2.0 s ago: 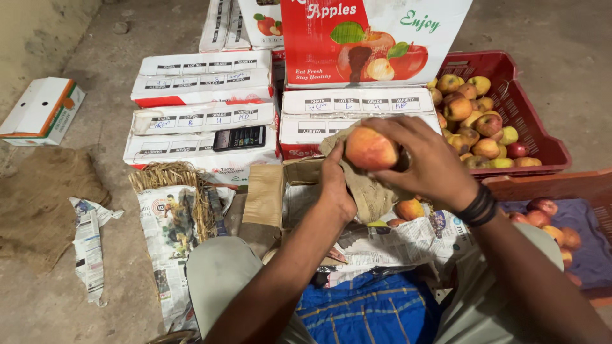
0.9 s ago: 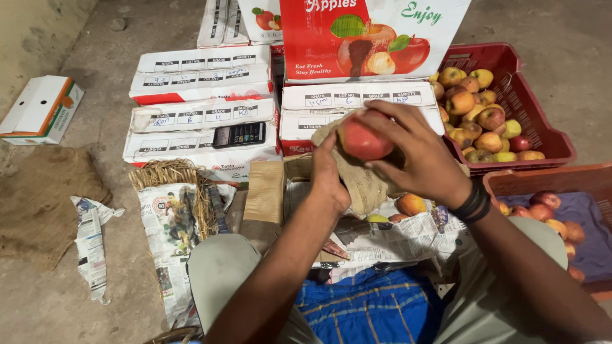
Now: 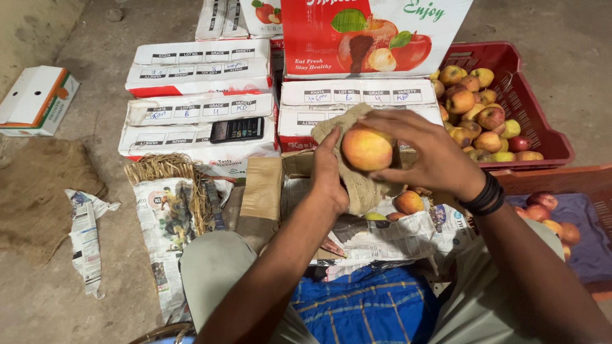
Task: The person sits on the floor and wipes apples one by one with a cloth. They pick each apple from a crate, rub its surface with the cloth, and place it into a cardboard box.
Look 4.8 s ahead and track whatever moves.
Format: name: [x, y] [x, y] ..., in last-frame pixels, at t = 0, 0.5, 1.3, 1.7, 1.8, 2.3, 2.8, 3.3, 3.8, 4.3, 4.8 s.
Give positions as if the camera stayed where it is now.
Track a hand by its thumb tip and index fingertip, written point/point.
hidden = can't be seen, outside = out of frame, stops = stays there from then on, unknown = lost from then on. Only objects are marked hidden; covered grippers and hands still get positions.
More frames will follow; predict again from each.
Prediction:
red and yellow apple: [367, 148] [368, 152] [379, 116] [372, 143] [369, 143] [366, 142] [368, 143] [373, 146] [374, 155] [378, 160] [366, 147]
beige wiping cloth: [359, 182] [357, 183] [366, 166] [360, 179] [359, 180] [356, 175] [356, 175] [356, 177] [347, 159] [349, 153] [357, 179]
left hand: [336, 127]/[365, 133] [335, 129]/[365, 134] [337, 123]/[367, 125] [337, 128]/[365, 134] [334, 127]/[363, 135] [322, 123]/[354, 124] [328, 124]/[361, 129] [331, 123]/[359, 127] [330, 120]/[360, 125] [332, 121]/[364, 129] [332, 123]/[361, 131]
right hand: [376, 178]/[361, 120] [376, 179]/[367, 119] [368, 153]/[392, 92] [372, 171]/[370, 115] [375, 174]/[363, 117] [372, 170]/[369, 111] [369, 172]/[363, 113] [374, 177]/[368, 115] [382, 186]/[366, 119] [386, 184]/[369, 119] [375, 176]/[362, 119]

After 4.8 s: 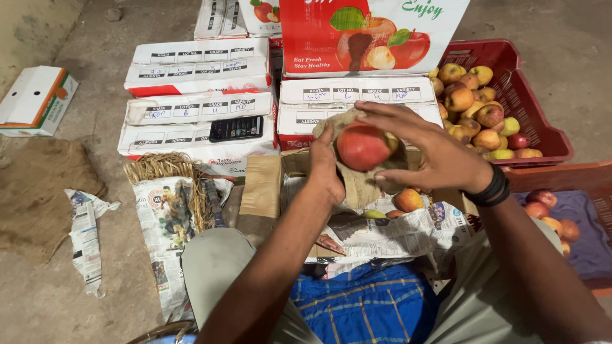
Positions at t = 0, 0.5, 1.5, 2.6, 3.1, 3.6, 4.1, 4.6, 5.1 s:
red and yellow apple: [364, 145] [375, 116] [366, 155] [380, 154] [377, 158] [388, 128] [431, 98] [558, 220] hidden
beige wiping cloth: [356, 178] [362, 164] [355, 185] [367, 187] [363, 190] [371, 174] [361, 144] [310, 119] [311, 120]
left hand: [330, 122]/[359, 130] [334, 115]/[358, 123] [332, 121]/[362, 132] [339, 132]/[369, 138] [338, 132]/[373, 140] [336, 135]/[371, 138] [316, 116]/[346, 108] [263, 106]/[292, 92] [266, 104]/[295, 92]
right hand: [374, 175]/[360, 117] [371, 150]/[375, 88] [375, 183]/[362, 121] [384, 186]/[368, 122] [390, 185]/[366, 134] [384, 164]/[383, 102] [416, 126]/[439, 70] [579, 173]/[567, 170] [417, 153]/[412, 145]

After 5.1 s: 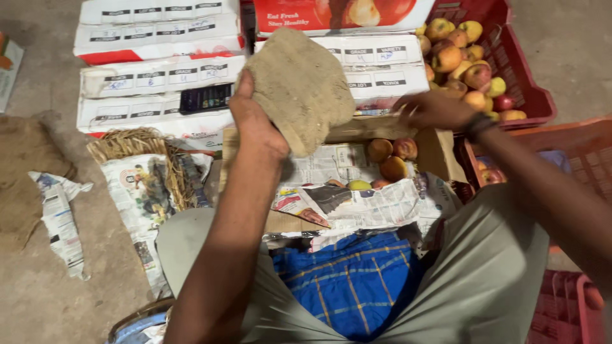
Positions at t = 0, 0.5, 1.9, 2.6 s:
beige wiping cloth: [297, 90] [317, 102] [336, 162] [340, 153]
yellow-orange apple: [380, 150] hidden [343, 132] [346, 117]
left hand: [245, 73]/[278, 58] [266, 78]/[302, 70] [299, 99]/[331, 99] [305, 96]/[339, 101]
right hand: [410, 123]/[405, 114] [368, 152]/[377, 142] [351, 163]/[346, 97] [349, 151]/[360, 79]

